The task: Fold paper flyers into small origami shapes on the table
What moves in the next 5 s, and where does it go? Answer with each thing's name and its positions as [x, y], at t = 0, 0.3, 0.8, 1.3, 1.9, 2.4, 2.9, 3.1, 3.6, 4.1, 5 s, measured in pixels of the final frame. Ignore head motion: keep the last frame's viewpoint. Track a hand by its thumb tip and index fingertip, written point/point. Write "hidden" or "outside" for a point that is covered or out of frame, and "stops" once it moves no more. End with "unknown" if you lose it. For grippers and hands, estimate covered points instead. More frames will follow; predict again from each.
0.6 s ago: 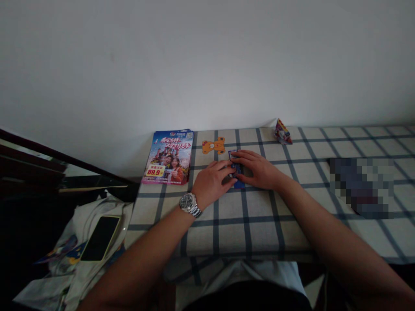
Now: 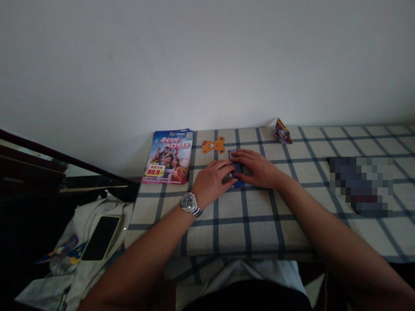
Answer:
right hand: [238, 176]/[230, 161] [238, 176]/[231, 162] [237, 176]/[232, 163] [237, 176]/[232, 163] [238, 176]/[232, 162] [241, 179]/[233, 161] [242, 172]/[234, 161] [242, 168]/[236, 162] [242, 163]/[238, 163] [242, 165]/[237, 166] [242, 160]/[235, 157]

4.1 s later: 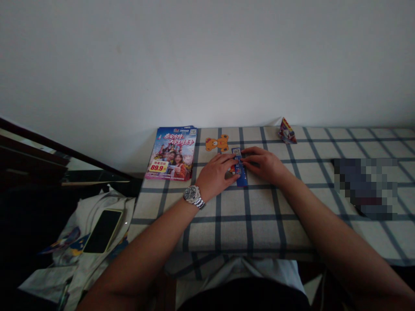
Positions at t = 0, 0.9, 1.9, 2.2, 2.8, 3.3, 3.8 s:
right hand: [244, 164]/[240, 164] [244, 159]/[238, 155] [244, 156]/[237, 151] [243, 157]/[239, 149] [242, 156]/[239, 150] [242, 160]/[239, 153] [244, 168]/[240, 158]

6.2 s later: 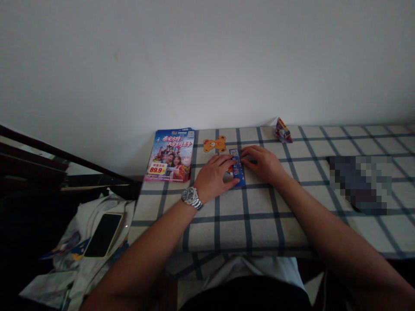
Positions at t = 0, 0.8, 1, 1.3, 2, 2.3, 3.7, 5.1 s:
right hand: [243, 161]/[240, 158] [241, 157]/[242, 157] [241, 154]/[242, 154] [241, 150]/[243, 150] [242, 150]/[243, 150] [241, 149]/[242, 150] [243, 162]/[243, 162] [246, 183]/[242, 168]

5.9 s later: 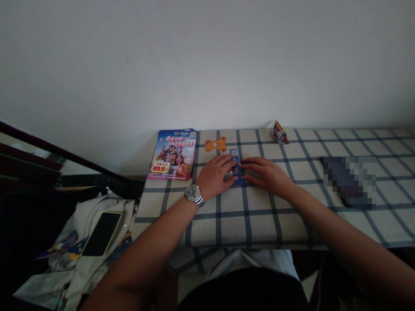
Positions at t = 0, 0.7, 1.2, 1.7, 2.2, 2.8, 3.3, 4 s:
partly folded blue paper flyer: [234, 168] [233, 168] [231, 163] [229, 161] [231, 164] [232, 164] [233, 163] [234, 159]
left hand: [237, 178]/[239, 164] [230, 176]/[238, 165] [236, 177]/[239, 168] [228, 171]/[233, 160] [229, 172]/[233, 165] [230, 172]/[233, 166] [230, 169]/[232, 167] [227, 165]/[230, 162]
right hand: [246, 178]/[240, 169] [242, 162]/[235, 159] [243, 161]/[238, 157] [243, 163]/[239, 163] [239, 171]/[236, 164] stops

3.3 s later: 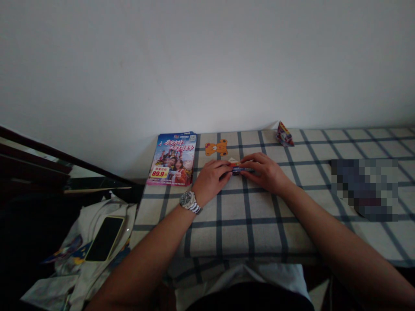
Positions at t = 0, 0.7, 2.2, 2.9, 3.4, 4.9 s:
left hand: [232, 173]/[234, 171] [229, 169]/[232, 166] [231, 173]/[237, 171] [228, 171]/[233, 169] [228, 169]/[229, 169] [225, 166]/[228, 166]

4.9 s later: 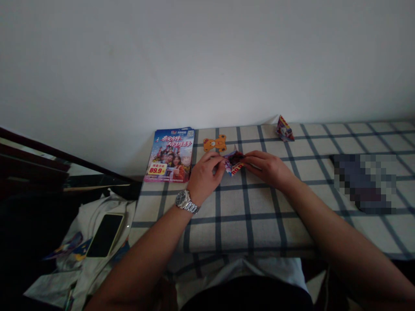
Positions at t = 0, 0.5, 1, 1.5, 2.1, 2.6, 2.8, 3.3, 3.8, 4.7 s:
left hand: [224, 162]/[227, 162] [226, 164]/[229, 163] [224, 165]/[227, 162] [223, 165]/[228, 160] [222, 167]/[229, 163] [228, 168]/[229, 166] [229, 169]/[230, 164] [233, 174]/[235, 164] stops
right hand: [245, 167]/[239, 165] [246, 167]/[239, 164] [245, 166]/[247, 161] [248, 163]/[244, 155] [248, 165]/[243, 162] [246, 164]/[243, 162] [245, 166]/[243, 162] [245, 167]/[243, 163] [244, 169]/[237, 165] [242, 172]/[237, 169]

